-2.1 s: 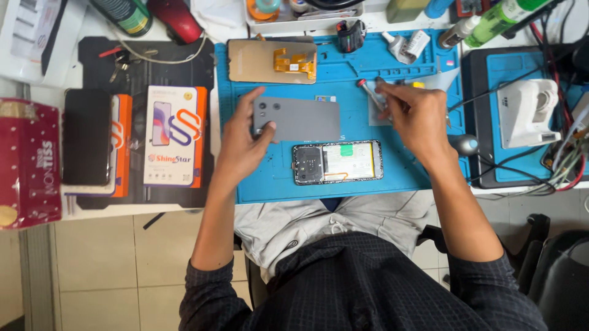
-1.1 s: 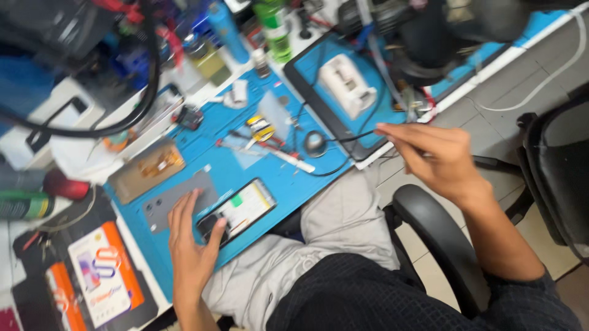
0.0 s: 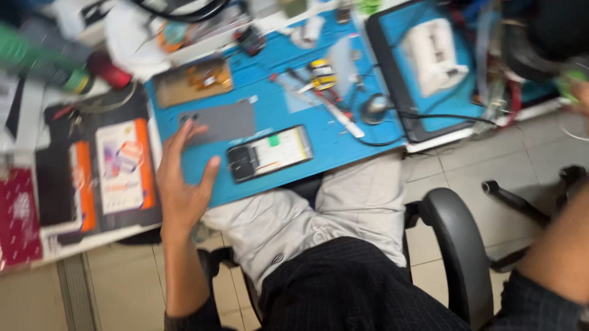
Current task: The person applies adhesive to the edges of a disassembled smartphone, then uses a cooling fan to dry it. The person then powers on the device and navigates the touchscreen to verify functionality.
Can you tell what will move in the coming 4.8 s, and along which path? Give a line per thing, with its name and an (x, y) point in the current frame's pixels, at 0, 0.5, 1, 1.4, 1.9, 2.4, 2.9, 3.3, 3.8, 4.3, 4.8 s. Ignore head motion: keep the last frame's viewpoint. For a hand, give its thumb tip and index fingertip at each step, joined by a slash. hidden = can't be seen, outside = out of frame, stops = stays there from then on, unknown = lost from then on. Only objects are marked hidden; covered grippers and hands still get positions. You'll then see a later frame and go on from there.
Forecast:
small green and black cooling fan: (572, 87) (466, 179) (340, 138) (338, 146) (332, 152) (334, 149) (335, 145) (337, 151) (334, 162) (334, 162) (346, 152)
left hand: (217, 158)/(188, 123) (295, 186)/(278, 109) (314, 192)/(308, 110) (313, 196)/(302, 116) stops
right hand: (529, 99)/(566, 74) (461, 206)/(496, 133) (344, 164)/(361, 95) (344, 173)/(361, 105) (339, 178)/(353, 103) (338, 177)/(361, 100) (339, 173)/(364, 96) (342, 176)/(364, 100) (339, 184)/(355, 108) (337, 184)/(350, 111) (348, 175)/(363, 103)

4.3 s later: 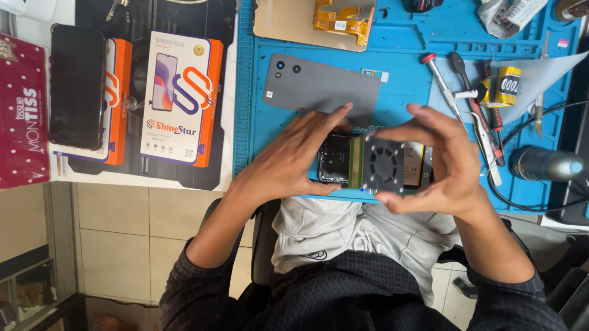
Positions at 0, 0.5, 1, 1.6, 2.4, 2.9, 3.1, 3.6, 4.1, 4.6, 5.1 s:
small green and black cooling fan: (377, 165) (394, 154) (464, 164) (476, 182) (523, 204) (506, 195) (502, 195) (494, 193) (491, 191) (483, 185) (371, 198)
left hand: (340, 193)/(345, 104) (337, 191)/(346, 101) (336, 192)/(350, 107) (342, 190)/(355, 126) (357, 177)/(367, 171) (365, 184)/(364, 179) (363, 170)/(370, 166) (363, 173)/(376, 175) (374, 166)/(381, 160) (288, 99)/(272, 59) (326, 178)/(324, 120)
right hand: (374, 189)/(417, 107) (388, 180)/(435, 100) (448, 182)/(532, 127) (461, 206)/(539, 160) (504, 228)/(574, 179) (496, 223)/(563, 171) (491, 223)/(556, 172) (484, 223)/(543, 174) (481, 222)/(538, 174) (469, 216)/(544, 167) (362, 235)/(409, 173)

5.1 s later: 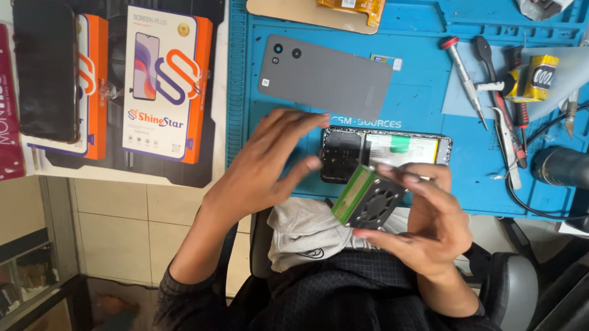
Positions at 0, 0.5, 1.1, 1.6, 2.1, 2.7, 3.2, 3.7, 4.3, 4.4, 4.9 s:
smartphone without back cover: (387, 158) (387, 158) (387, 158) (387, 158) (387, 158) (387, 158) (387, 158) (387, 158) (377, 177) (390, 181) (419, 171)
small green and black cooling fan: (370, 200) (373, 184) (531, 162) (416, 167) (371, 180) (480, 173) (340, 198) (381, 179) (466, 156) (469, 161) (468, 173)
left hand: (322, 176)/(321, 114) (327, 193)/(328, 115) (330, 191)/(331, 109) (332, 192)/(332, 111) (329, 192)/(331, 110) (333, 190)/(332, 110) (318, 191)/(333, 111) (329, 192)/(332, 110) (358, 228)/(323, 108) (377, 236)/(363, 127) (411, 217)/(440, 127)
right hand: (360, 237)/(413, 175) (353, 220)/(418, 171) (485, 179)/outside (396, 202)/(499, 148) (356, 221)/(439, 157) (451, 183)/(580, 159) (332, 237)/(394, 166) (374, 215)/(445, 145) (485, 187)/(532, 110) (482, 193)/(529, 117) (460, 205)/(494, 148)

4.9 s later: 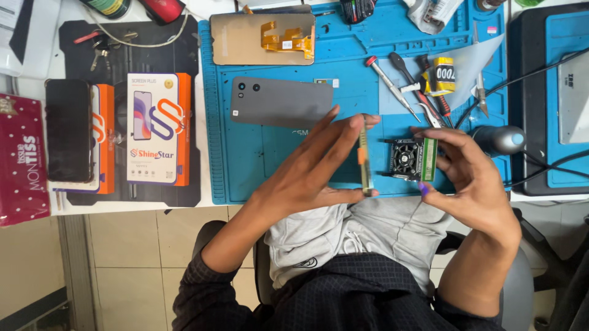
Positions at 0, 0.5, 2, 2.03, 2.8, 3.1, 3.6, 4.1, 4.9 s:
smartphone without back cover: (365, 161) (385, 150) (363, 145) (363, 146) (429, 129) (385, 139) (372, 185) (374, 196) (372, 184)
small green and black cooling fan: (413, 159) hidden hidden hidden (367, 140) (346, 143) (357, 142) (368, 141) (363, 122)
left hand: (370, 202)/(353, 116) (377, 191)/(359, 98) (391, 184)/(320, 96) (391, 185)/(321, 97) (349, 163)/(357, 108) (337, 155)/(348, 121) (336, 170)/(346, 152) (337, 163)/(360, 135) (340, 159)/(357, 120)
right hand: (416, 188)/(425, 134) (401, 187)/(417, 136) (432, 165)/(378, 136) (435, 165)/(379, 135) (527, 128)/(460, 105) (458, 140)/(420, 102) (429, 214)/(403, 153) (426, 226)/(409, 163) (368, 235)/(418, 149)

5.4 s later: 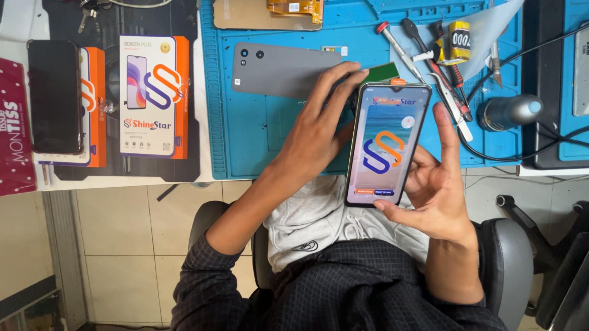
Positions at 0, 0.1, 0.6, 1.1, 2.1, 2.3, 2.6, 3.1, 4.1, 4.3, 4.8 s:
smartphone without back cover: (387, 146) (389, 144) (394, 135) (397, 134) (397, 132) (396, 132) (389, 136) (387, 142) (383, 141) stops
small green and black cooling fan: (375, 78) (375, 78) (362, 94) (360, 96) (363, 97) (360, 98) (373, 79) (377, 82) (375, 81) stops
left hand: (353, 126)/(365, 73) (353, 124)/(363, 73) (353, 114)/(363, 78) (357, 116)/(363, 81) (355, 118)/(363, 84) (351, 113)/(362, 79) (347, 111)/(359, 78) (354, 115)/(362, 82) (355, 125)/(360, 90) (357, 128)/(358, 93) (356, 127)/(356, 94)
right hand: (378, 205)/(446, 107) (379, 206)/(449, 105) (379, 201)/(462, 99) (381, 193)/(462, 96) (379, 199)/(463, 98) (385, 198)/(459, 100) (398, 199)/(445, 102) (388, 176)/(442, 105) (404, 161)/(439, 97) (396, 164)/(441, 97) (385, 172)/(438, 95)

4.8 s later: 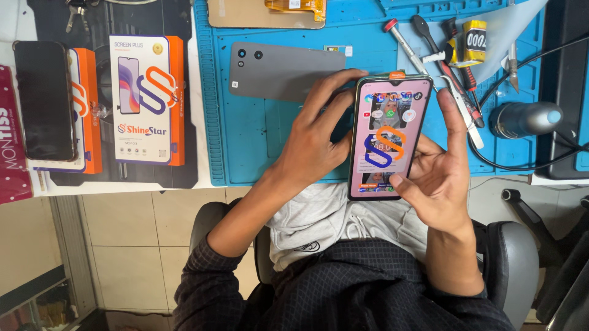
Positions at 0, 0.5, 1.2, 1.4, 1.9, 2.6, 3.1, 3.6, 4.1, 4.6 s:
left hand: (362, 127)/(362, 93) (358, 124)/(362, 96) (352, 109)/(362, 90) (357, 111)/(360, 90) (358, 116)/(364, 84) (362, 132)/(362, 96) (370, 137)/(363, 92) (367, 137)/(360, 98) (364, 136)/(359, 93) (364, 130)/(360, 91)
right hand: (391, 175)/(451, 94) (396, 156)/(441, 94) (410, 149)/(438, 95) (409, 142)/(433, 95) (427, 136)/(432, 97) (399, 152)/(424, 98) (399, 153)/(427, 98) (404, 157)/(427, 107) (406, 171)/(428, 114) (402, 179)/(424, 109)

